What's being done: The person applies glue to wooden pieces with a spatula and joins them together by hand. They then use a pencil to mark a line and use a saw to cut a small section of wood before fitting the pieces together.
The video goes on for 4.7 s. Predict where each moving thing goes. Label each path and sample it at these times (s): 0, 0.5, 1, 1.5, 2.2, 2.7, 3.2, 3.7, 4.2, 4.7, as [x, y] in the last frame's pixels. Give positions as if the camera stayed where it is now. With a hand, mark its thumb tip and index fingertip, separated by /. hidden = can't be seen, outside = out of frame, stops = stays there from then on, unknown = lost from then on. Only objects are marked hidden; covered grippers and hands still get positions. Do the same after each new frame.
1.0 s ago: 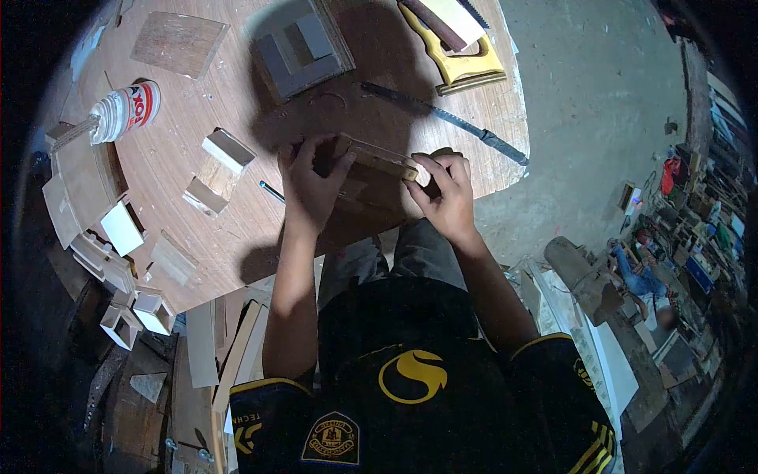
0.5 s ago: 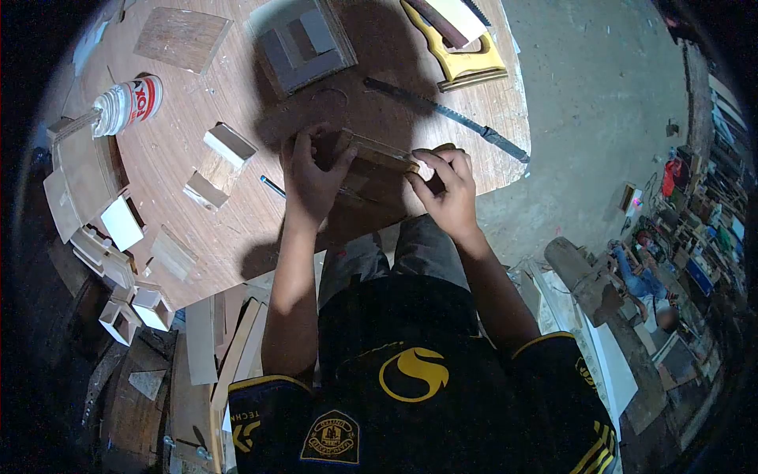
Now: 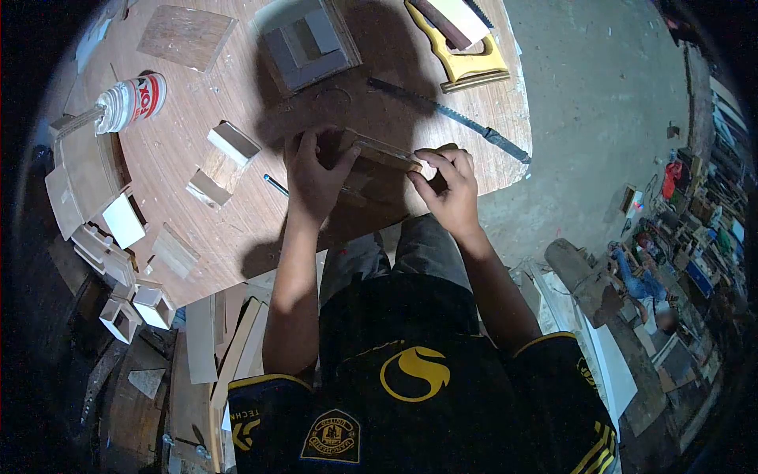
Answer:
wooden panel with glued strips: [378, 174] [378, 174] [380, 175] [380, 174] [379, 175] [363, 200] stops
left hand: [354, 148]/[332, 131] [354, 149]/[333, 129] [359, 152]/[332, 127] [359, 153]/[334, 127] [359, 152]/[331, 128] [301, 131]/[307, 126] [316, 235]/[317, 224] [363, 226]/[356, 211] [361, 218]/[360, 204] [360, 252]/[345, 242]
right hand: [418, 175]/[423, 154] [419, 174]/[425, 153] [419, 171]/[424, 152] [420, 172]/[422, 154] [420, 173]/[423, 156] [448, 156]/[439, 143] [443, 154]/[429, 145] [420, 163]/[407, 152] [412, 162]/[393, 156] [438, 147]/[410, 143]

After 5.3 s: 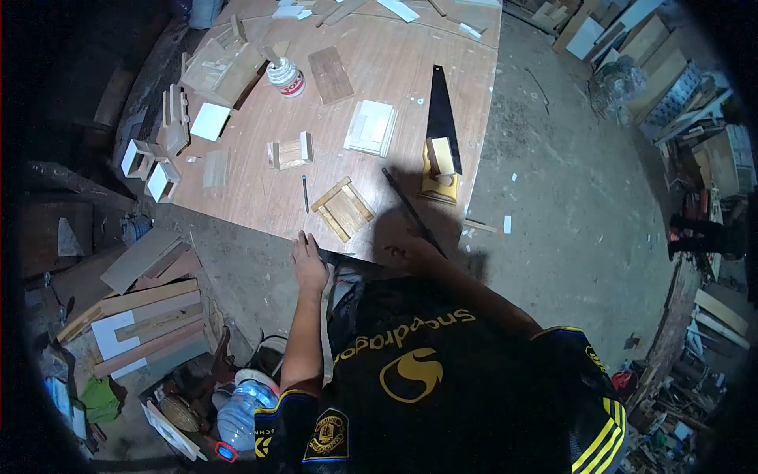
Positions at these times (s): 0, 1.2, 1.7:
left hand: [323, 262]/[308, 235] [313, 259]/[301, 235] [309, 252]/[296, 231]
right hand: [394, 260]/[389, 250] [357, 201]/[352, 197] [354, 204]/[351, 189]

